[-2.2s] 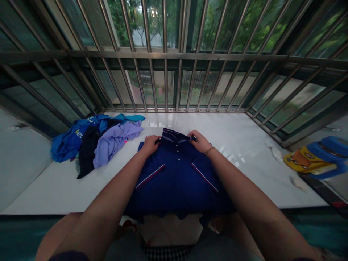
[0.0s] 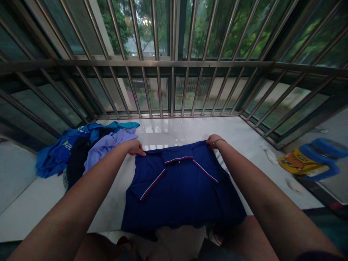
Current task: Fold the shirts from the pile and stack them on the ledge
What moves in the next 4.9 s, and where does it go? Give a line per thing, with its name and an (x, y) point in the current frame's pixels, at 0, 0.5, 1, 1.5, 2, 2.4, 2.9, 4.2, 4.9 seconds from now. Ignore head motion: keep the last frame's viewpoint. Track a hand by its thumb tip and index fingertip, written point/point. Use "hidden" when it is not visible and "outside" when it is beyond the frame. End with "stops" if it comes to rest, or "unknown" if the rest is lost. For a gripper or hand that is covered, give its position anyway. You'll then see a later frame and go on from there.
navy blue polo shirt: (179, 188) (177, 180) (176, 188) (175, 190) (178, 208) (178, 225) (178, 191) (177, 148) (175, 184)
left hand: (147, 155)/(141, 151) (144, 129)/(143, 129) (131, 176)/(134, 172) (123, 238)/(115, 245) (102, 229)/(109, 222) outside/(112, 256) (96, 192)/(104, 184) (128, 164)/(131, 158) (141, 192)/(142, 180)
right hand: (203, 143)/(206, 145) (210, 126)/(211, 126) (227, 175)/(226, 172) (224, 230)/(226, 229) (270, 231)/(259, 230) (269, 251)/(267, 254) (265, 203)/(259, 193) (231, 158)/(224, 152) (213, 184)/(208, 175)

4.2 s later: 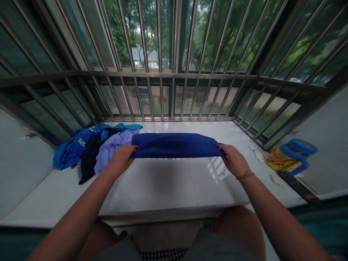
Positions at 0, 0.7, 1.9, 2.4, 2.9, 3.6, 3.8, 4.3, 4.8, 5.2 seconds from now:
navy blue polo shirt: (176, 146) (174, 177) (174, 182) (180, 182) (172, 181) (168, 181) (164, 181) (165, 182) (168, 180) (171, 180)
left hand: (134, 158)/(137, 154) (144, 183)/(145, 174) (128, 190)/(121, 185) (134, 192)/(132, 196) (139, 181)/(148, 184) (140, 181)/(137, 179) (144, 194)/(136, 202) (142, 192)/(137, 197) (162, 180)/(161, 169) (159, 184)/(159, 173)
right hand: (221, 154)/(215, 149) (207, 177)/(203, 170) (222, 180)/(225, 178) (226, 177)/(231, 184) (192, 158)/(192, 154) (141, 217)/(140, 204) (171, 186)/(170, 178) (173, 188)/(172, 178) (169, 169)/(172, 160) (163, 182)/(164, 168)

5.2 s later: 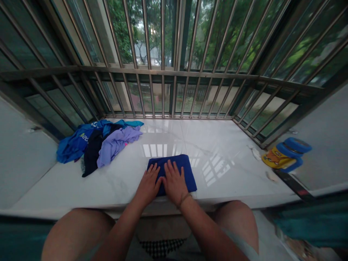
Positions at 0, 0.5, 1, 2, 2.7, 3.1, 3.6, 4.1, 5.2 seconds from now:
navy blue polo shirt: (172, 174) (193, 166) (238, 154) (245, 173) stops
lavender printed T-shirt: (116, 144) (116, 144) (116, 144) (121, 140) (165, 235) (143, 229) (152, 142) (163, 181) (165, 181)
left hand: (160, 177)/(160, 167) (152, 184)/(150, 173) (153, 185)/(151, 173) (111, 154)/(109, 154) outside (77, 190)/(76, 183) (39, 106)/(49, 109) (118, 215)/(114, 223) (165, 212)/(166, 197)
right hand: (164, 176)/(165, 163) (188, 176)/(186, 165) (234, 161)/(236, 153) (211, 225)/(209, 207) (180, 228)/(175, 203) (199, 199)/(197, 204) (234, 129)/(224, 126) (195, 188)/(195, 190) (198, 179)/(198, 176)

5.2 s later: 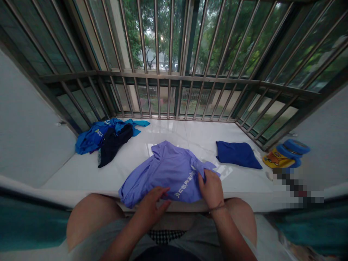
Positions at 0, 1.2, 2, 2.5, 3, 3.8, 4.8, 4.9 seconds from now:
lavender printed T-shirt: (169, 174) (157, 208) (157, 203) (168, 206) (169, 200) (170, 183) (172, 171) (173, 171)
right hand: (199, 174)/(200, 172) (198, 188)/(195, 197) (192, 209)/(190, 195) (213, 192)/(210, 199) (213, 186)/(212, 194) (218, 153)/(216, 153) (180, 171)/(181, 162) (179, 172)/(181, 163)

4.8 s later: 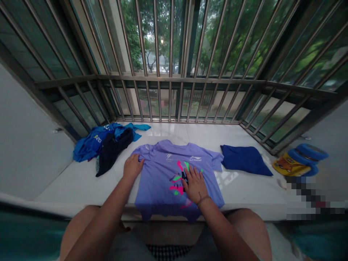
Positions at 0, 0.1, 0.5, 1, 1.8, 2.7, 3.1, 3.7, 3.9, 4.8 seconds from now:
lavender printed T-shirt: (175, 179) (176, 179) (171, 182) (170, 186) (171, 185) (174, 197) (176, 202) (177, 202) (176, 203) (178, 207)
left hand: (142, 159)/(139, 156) (138, 159)/(136, 159) (121, 180)/(121, 179) (151, 158)/(148, 158) (159, 152)/(159, 153) (160, 174)/(158, 170) (156, 183)/(154, 184) (149, 176)/(152, 179) (147, 178)/(149, 181) (153, 177)/(153, 178)
right hand: (183, 179)/(185, 169) (183, 180)/(184, 169) (175, 202)/(178, 187) (190, 160)/(191, 160) (189, 150)/(189, 150) (194, 173)/(198, 170) (197, 190)/(196, 191) (211, 188)/(207, 186) (213, 191)/(208, 192) (201, 196)/(209, 212)

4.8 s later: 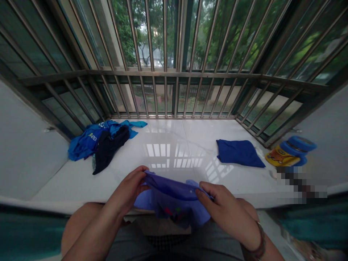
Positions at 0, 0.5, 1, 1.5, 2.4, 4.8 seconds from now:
left hand: (149, 173)/(149, 174) (138, 181)/(145, 171) (147, 188)/(143, 190) (141, 187)/(139, 190) (144, 187)/(149, 187) (110, 152)/(102, 162)
right hand: (195, 189)/(204, 204) (207, 185)/(210, 199) (212, 177)/(215, 193) (206, 178)/(205, 180) (202, 170)/(198, 174) (253, 158)/(250, 155)

